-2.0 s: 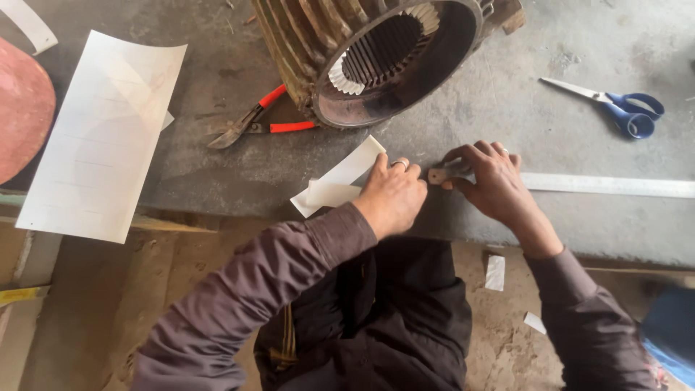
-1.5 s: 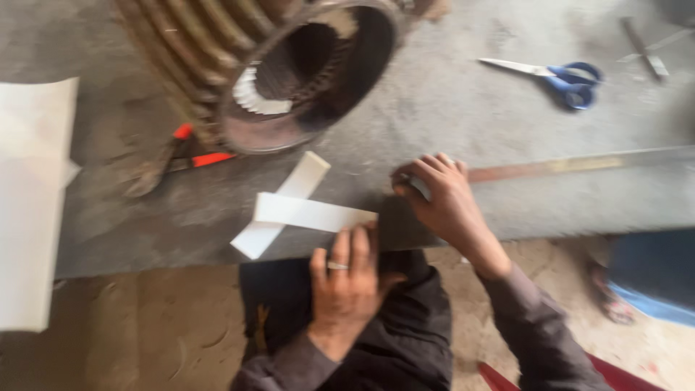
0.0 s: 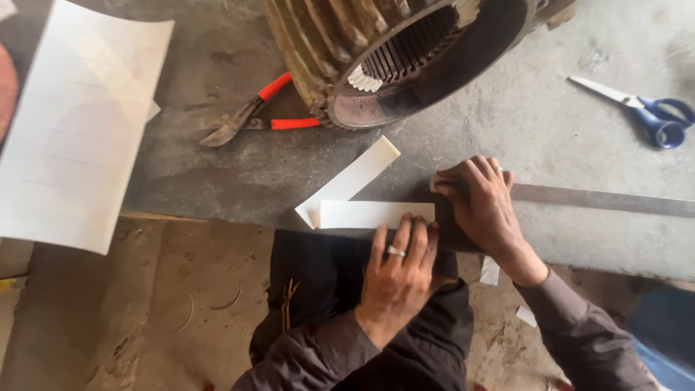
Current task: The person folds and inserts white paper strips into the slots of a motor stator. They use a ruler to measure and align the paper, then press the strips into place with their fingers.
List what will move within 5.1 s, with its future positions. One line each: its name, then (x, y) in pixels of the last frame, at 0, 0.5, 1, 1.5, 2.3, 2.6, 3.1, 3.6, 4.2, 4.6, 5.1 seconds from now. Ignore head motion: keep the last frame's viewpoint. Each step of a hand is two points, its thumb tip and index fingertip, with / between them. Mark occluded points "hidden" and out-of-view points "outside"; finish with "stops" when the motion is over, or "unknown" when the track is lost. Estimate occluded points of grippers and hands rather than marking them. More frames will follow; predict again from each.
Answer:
white paper strip: (377, 215) (372, 212) (375, 213) (370, 214) (404, 285) (409, 288) (381, 276) (348, 196) (374, 190) stops
steel ruler: (586, 199) (594, 212) (568, 214) (613, 227) (613, 227) (613, 227) (613, 227) (613, 197) (584, 189) (552, 171) (582, 191)
left hand: (457, 275)/(431, 224) (434, 271)/(422, 221) (436, 273)/(421, 221) (431, 268)/(417, 224) (389, 234)/(386, 228) (408, 240)/(409, 230) (425, 235)/(424, 225) (425, 187)/(416, 183) (450, 246)/(421, 202) (451, 248)/(424, 198) (444, 248)/(429, 201)
right hand: (444, 188)/(445, 177) (443, 203)/(441, 190) (445, 227)/(440, 218) (435, 227)/(436, 200) (457, 270)/(456, 244) (431, 227)/(428, 211) (432, 231)/(435, 221) (460, 188)/(462, 165) (442, 187)/(443, 178) (440, 186)/(433, 179) (442, 180)/(440, 170)

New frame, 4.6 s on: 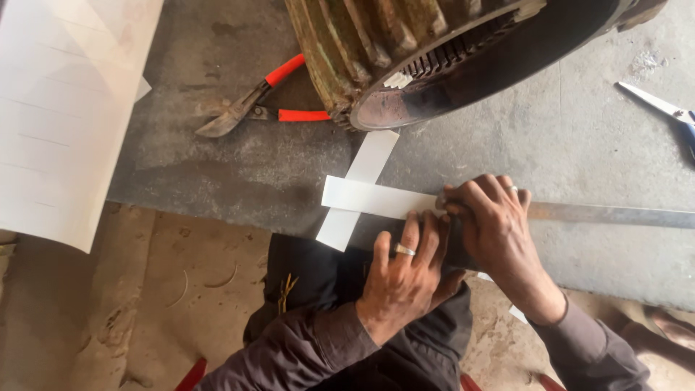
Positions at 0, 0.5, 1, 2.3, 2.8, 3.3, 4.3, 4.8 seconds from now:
white paper strip: (382, 200) (385, 202) (388, 208) (500, 298) (486, 320) (454, 284) (440, 193) (414, 110)
steel ruler: (592, 214) (621, 224) (603, 220) (575, 208) stops
left hand: (462, 272)/(438, 217) (455, 272)/(443, 221) (447, 277)/(429, 220) (494, 327)/(486, 285) (461, 343)/(469, 279) (422, 275)/(432, 252) (281, 142)/(283, 125) (285, 140)/(287, 126)
right hand: (457, 204)/(449, 195) (459, 199)/(458, 187) (459, 214)/(454, 197) (511, 292)/(517, 284) (457, 315)/(481, 288) (429, 276)/(444, 252) (399, 101)/(406, 94) (399, 89)/(406, 81)

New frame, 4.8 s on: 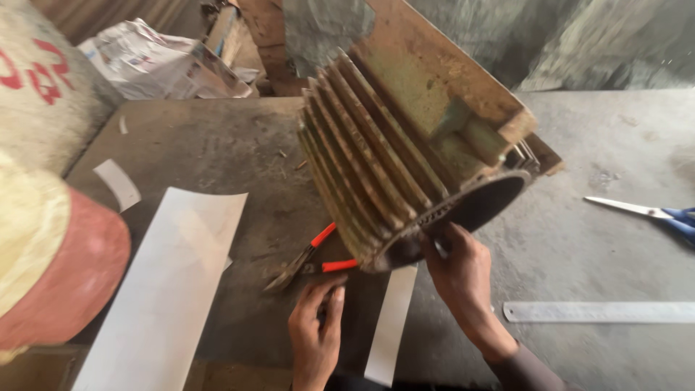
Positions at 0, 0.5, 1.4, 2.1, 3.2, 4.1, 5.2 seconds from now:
white paper strip: (442, 249) (448, 314) outside (568, 240) (560, 228) (616, 179) (501, 381)
finned motor stator housing: (413, 136) (413, 136) (413, 136) (417, 143) (408, 159) (413, 164) (413, 164)
left hand: (340, 291)/(340, 278) (347, 299)/(346, 287) (402, 349)/(398, 311) (306, 65)/(331, 69) (281, 127)/(280, 115) (278, 127)/(261, 101) outside/(473, 367)
right hand: (426, 235)/(429, 228) (435, 276)/(435, 279) outside/(486, 334) (554, 129)/(552, 123) (538, 130)/(539, 131) (613, 159)/(602, 147) outside/(472, 374)

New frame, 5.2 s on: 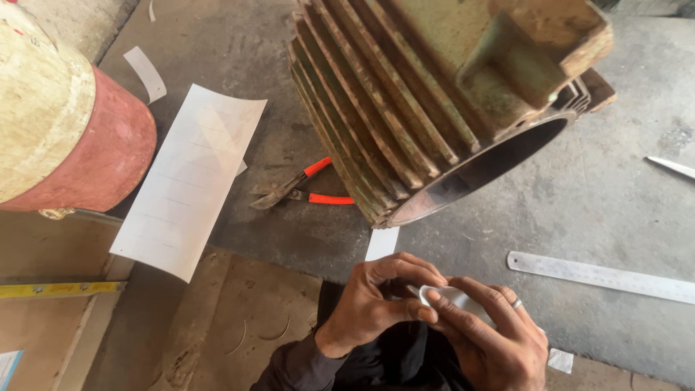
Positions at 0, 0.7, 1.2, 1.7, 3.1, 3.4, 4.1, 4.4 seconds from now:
white paper strip: (458, 302) (471, 218) (498, 262) (453, 208) hidden hidden (466, 234) (466, 234)
left hand: (431, 311)/(435, 285) (322, 202)/(318, 187) (328, 199)/(327, 187) (332, 197)/(330, 187) unknown
right hand: (426, 315)/(433, 292) (440, 191)/(449, 182) (437, 189)/(444, 174) (434, 188)/(449, 167) unknown

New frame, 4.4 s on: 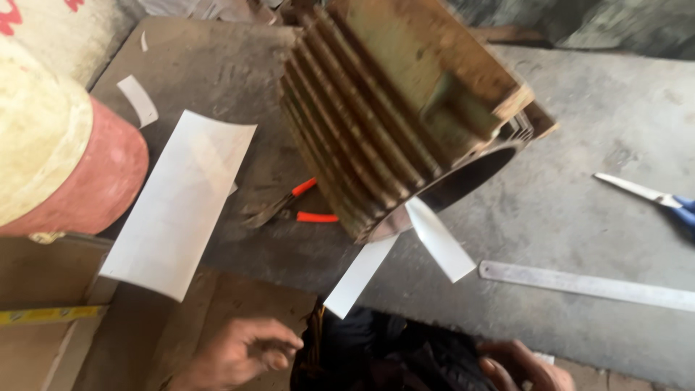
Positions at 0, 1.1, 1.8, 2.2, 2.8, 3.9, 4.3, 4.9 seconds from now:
white paper strip: (440, 241) (425, 231) (434, 240) (428, 232) (422, 233) hidden hidden hidden
finned motor stator housing: (404, 114) (414, 112) (424, 113) (415, 113) (415, 119) (417, 121) (417, 118) (413, 126)
left hand: (281, 353)/(299, 341) (326, 63)/(357, 18) (327, 61)/(358, 21) (323, 59)/(355, 19) (318, 63)/(350, 24) (313, 66)/(344, 29) (312, 68)/(343, 30) (304, 66)/(328, 44)
right hand: (475, 356)/(483, 345) (410, 218)/(422, 211) (417, 230)/(435, 209) (418, 226)/(424, 202) (418, 230)/(427, 221) (421, 216)/(425, 207) (423, 213)/(427, 201) (382, 139)/(369, 117)

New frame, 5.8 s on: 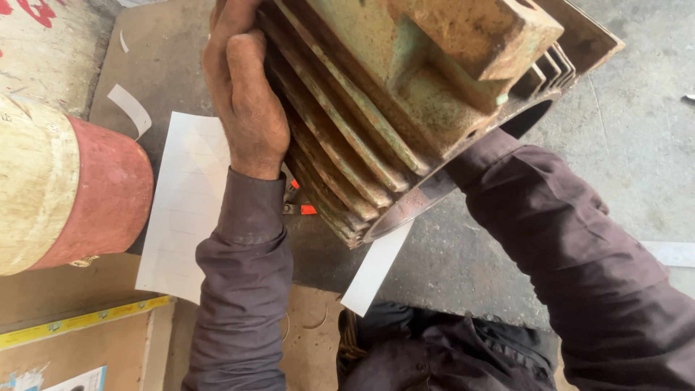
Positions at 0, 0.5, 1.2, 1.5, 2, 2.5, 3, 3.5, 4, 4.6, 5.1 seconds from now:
white paper strip: (376, 268) (376, 268) (376, 268) (432, 285) (498, 343) (486, 344) (519, 256) (505, 219) (492, 223) (477, 231) (472, 216)
left hand: (244, 39)/outside (247, 40)/outside (364, 322)/(356, 291) (383, 334)/(383, 324) (440, 363)/(447, 301) (450, 357)/(468, 325) (416, 297)/(414, 269) (365, 245)/(363, 226) (369, 247)/(366, 229) stops
right hand: (377, 109)/(359, 76) (428, 180)/(435, 148) (505, 376)/(508, 358) (470, 372)/(474, 327) (446, 347)/(458, 342) (462, 345)/(484, 316) (478, 244)/(494, 229) (448, 181)/(453, 170) (445, 181)/(450, 171) (426, 194)/(447, 178) (428, 193)/(459, 163)

